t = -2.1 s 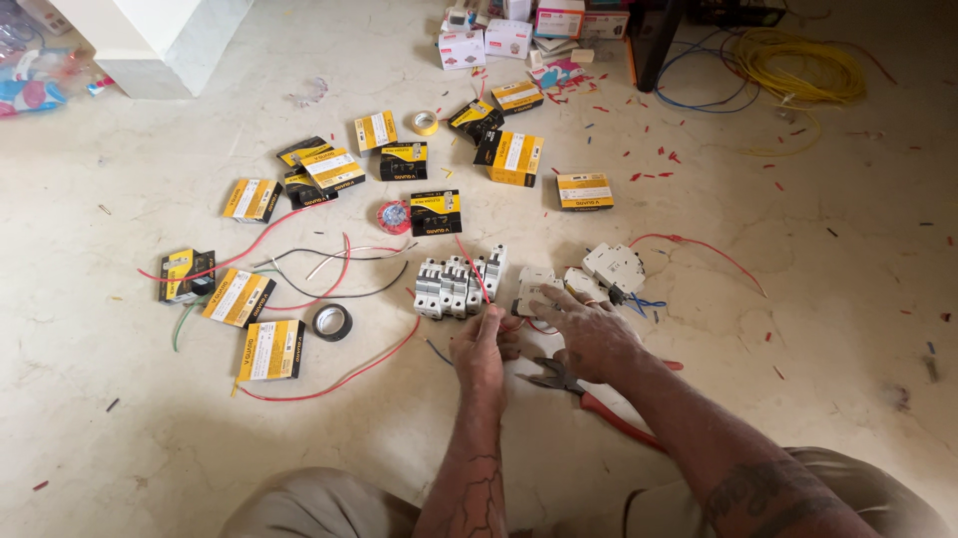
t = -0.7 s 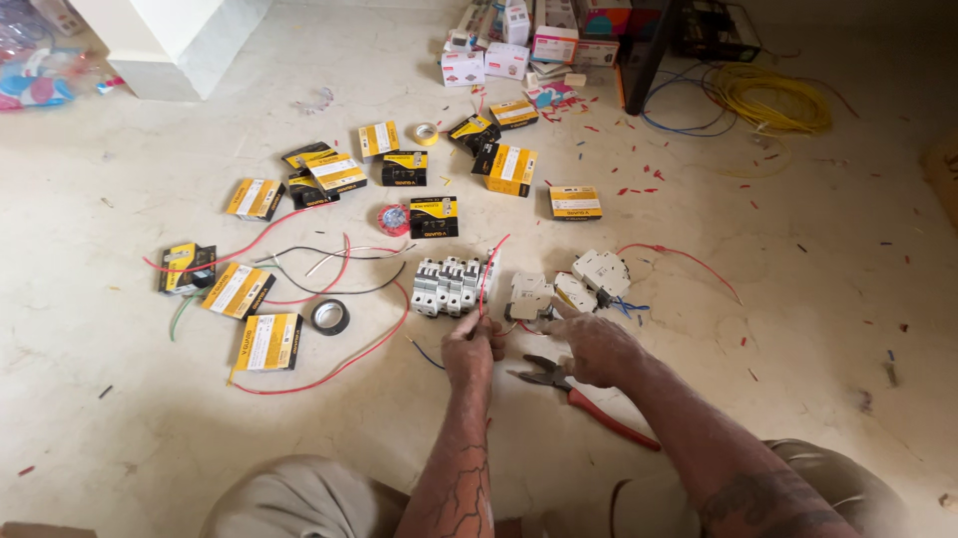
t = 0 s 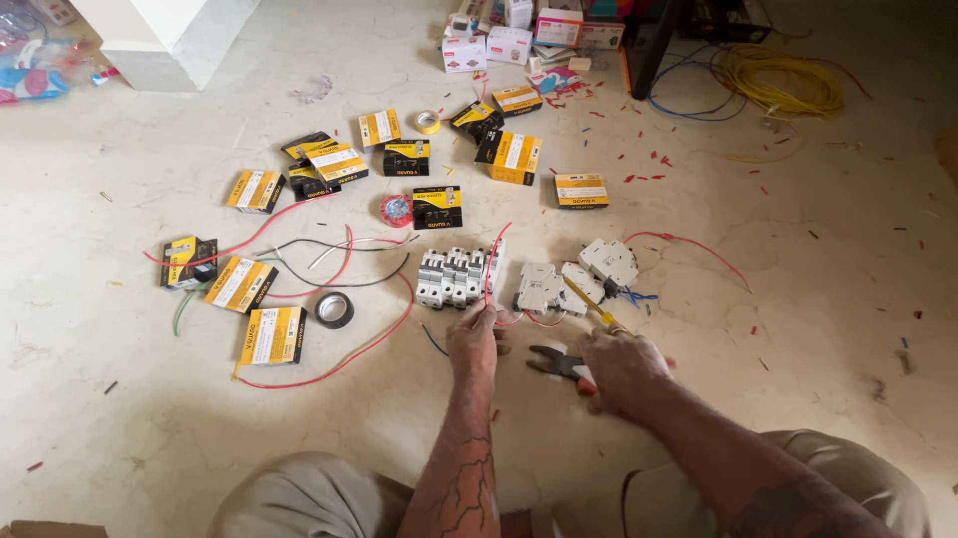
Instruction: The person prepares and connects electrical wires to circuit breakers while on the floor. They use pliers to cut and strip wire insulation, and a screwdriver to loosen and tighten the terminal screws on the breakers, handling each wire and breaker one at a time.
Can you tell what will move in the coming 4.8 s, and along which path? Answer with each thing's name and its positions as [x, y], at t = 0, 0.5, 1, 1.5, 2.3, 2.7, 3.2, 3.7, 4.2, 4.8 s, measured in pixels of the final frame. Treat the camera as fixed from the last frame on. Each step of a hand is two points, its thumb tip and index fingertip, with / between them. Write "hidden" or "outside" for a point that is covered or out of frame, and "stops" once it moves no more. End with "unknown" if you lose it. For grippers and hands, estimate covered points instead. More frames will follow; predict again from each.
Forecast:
red-handled pliers: [578, 374] [569, 331] [569, 325] [561, 331] [563, 318] [562, 314] [557, 318] [563, 319] [577, 330] [568, 324]
short red wire: [491, 265] [489, 261] [498, 259] [511, 274] [533, 274] [532, 275] [532, 276] [541, 275] [597, 214] [597, 214]
left hand: [490, 308]/[493, 298] [488, 302]/[497, 298] [495, 295]/[507, 304] [497, 300]/[507, 310] [509, 303]/[520, 311] [507, 304]/[519, 310] [509, 303]/[520, 308] [512, 305]/[518, 325] [507, 308]/[514, 309] [500, 290]/[507, 295]
right hand: [587, 396]/[589, 357] [575, 346]/[585, 341] [581, 365]/[572, 346] [575, 354]/[579, 356] [568, 339]/[576, 345] [565, 340]/[581, 347] [568, 339]/[584, 337] [550, 341]/[591, 343] [578, 347]/[580, 355] [561, 331]/[550, 337]

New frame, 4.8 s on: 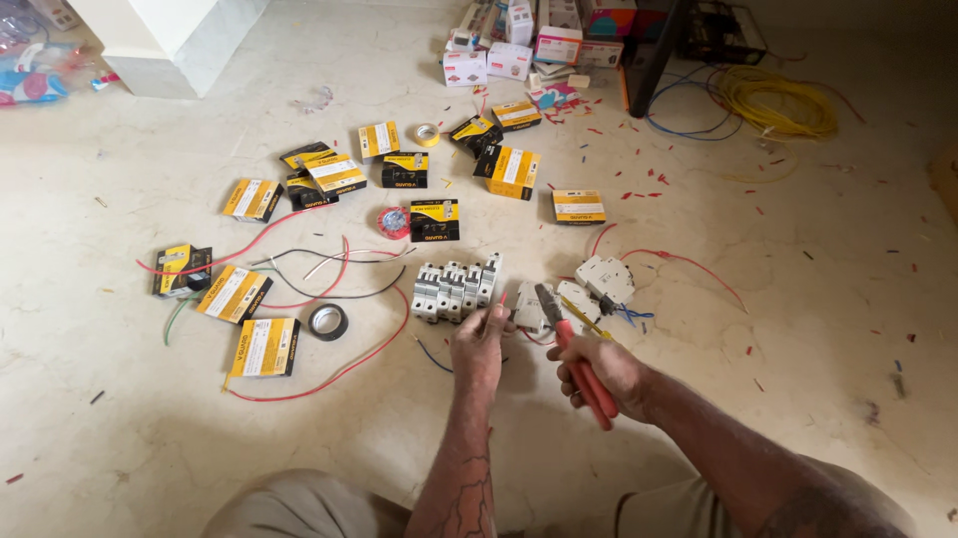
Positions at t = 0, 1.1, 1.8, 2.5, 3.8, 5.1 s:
red-handled pliers: [570, 345] [556, 342] [557, 335] [572, 333] [580, 371] [557, 356]
short red wire: [599, 238] [599, 238] [599, 238] [599, 238] [599, 238] [624, 168]
white circuit breaker with wire leads: [530, 305] [530, 305] [530, 305] [545, 310] [551, 305] [551, 305]
left hand: [500, 308]/[508, 312] [509, 315]/[521, 326] [511, 313]/[518, 328] [558, 330]/[525, 346] [495, 296]/[503, 312] [595, 182]/[591, 167]
right hand: [563, 351]/[551, 357] [563, 367]/[581, 376] [569, 356]/[583, 353] [573, 354]/[605, 351] [593, 391]/[610, 390] [584, 368]/[591, 366]

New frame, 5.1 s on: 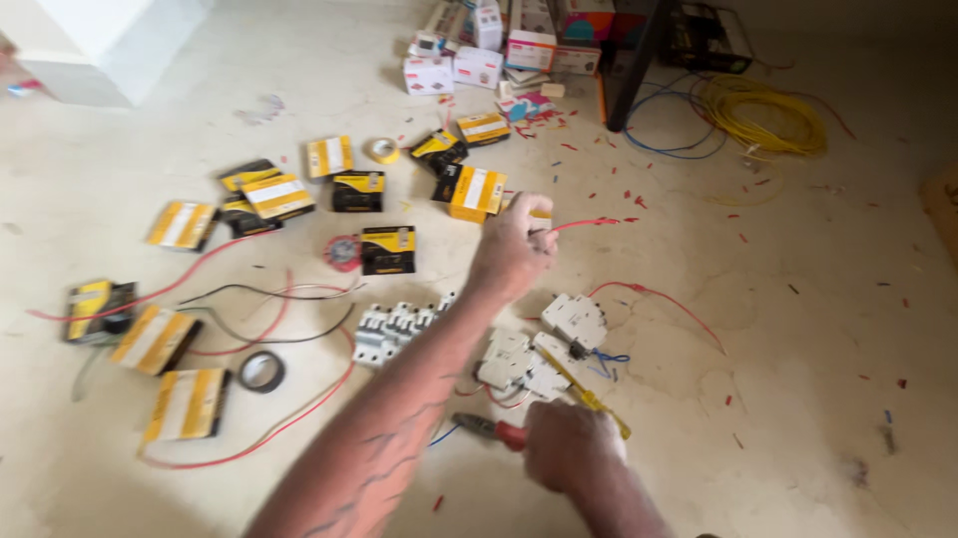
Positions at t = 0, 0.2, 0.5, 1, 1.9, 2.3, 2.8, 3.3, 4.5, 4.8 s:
red-handled pliers: [506, 433] [529, 429] [544, 422] [502, 428] [475, 428] [473, 427] [474, 421] [486, 423] [495, 428] [465, 418]
short red wire: [576, 224] [508, 273] [474, 380] [464, 403] [429, 402] [427, 395] [429, 395] hidden [443, 393] [445, 390]
left hand: [547, 234]/[544, 216] [482, 286]/[491, 293] [455, 398]/[456, 394] [464, 423]/[469, 410] [439, 403]/[445, 397] [431, 398]/[444, 395] [435, 399]/[446, 400] [482, 418]/[434, 406] [480, 412]/[434, 413] [448, 379]/[428, 402]
right hand: [534, 449]/[544, 444] [546, 446]/[560, 437] [560, 447]/[552, 444] [518, 457]/[523, 456] [487, 453]/[503, 463] [486, 450]/[511, 467] [488, 444]/[513, 437] [481, 442]/[507, 466] [492, 452]/[510, 479] [457, 428]/[448, 445]

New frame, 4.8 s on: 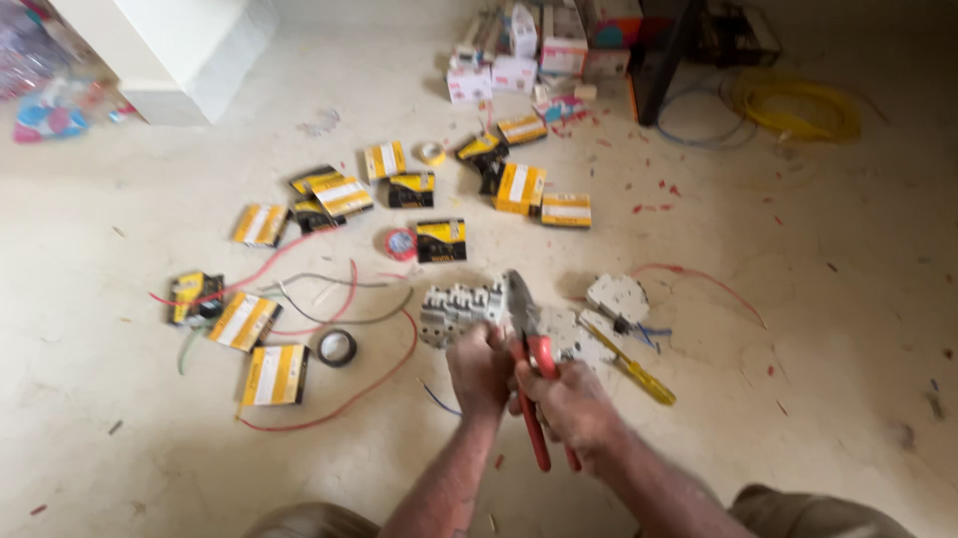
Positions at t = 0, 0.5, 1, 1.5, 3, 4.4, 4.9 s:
red-handled pliers: [534, 356] [570, 393] [557, 410] stops
short red wire: [511, 337] [511, 336] [512, 335] [537, 348] [531, 355] stops
left hand: [512, 330]/[495, 351] [485, 314]/[489, 321] [515, 331]/[518, 336] [523, 360]/[543, 342] [520, 363]/[536, 351] [517, 364]/[532, 348] [521, 363]/[530, 346]
right hand: [525, 368]/[516, 386] [599, 412]/[598, 406] [542, 372]/[563, 345] [552, 347]/[545, 340] [569, 353]/[545, 335] [556, 364]/[549, 352] [546, 355]/[558, 357]

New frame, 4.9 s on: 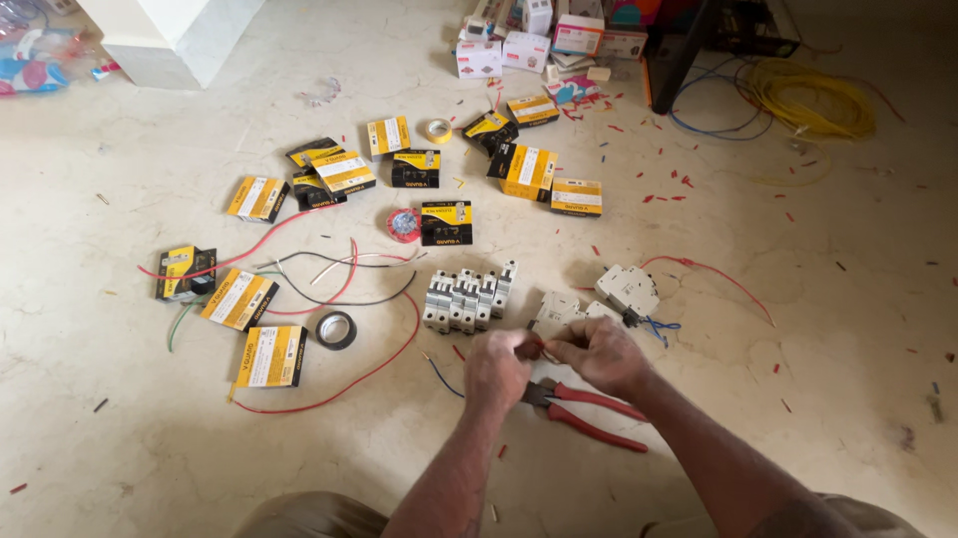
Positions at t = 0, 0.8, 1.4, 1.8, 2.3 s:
right hand: [553, 349]/[564, 351] [551, 341]/[558, 363] [557, 349]/[553, 342] [548, 355]/[555, 348] [546, 355]/[547, 338]

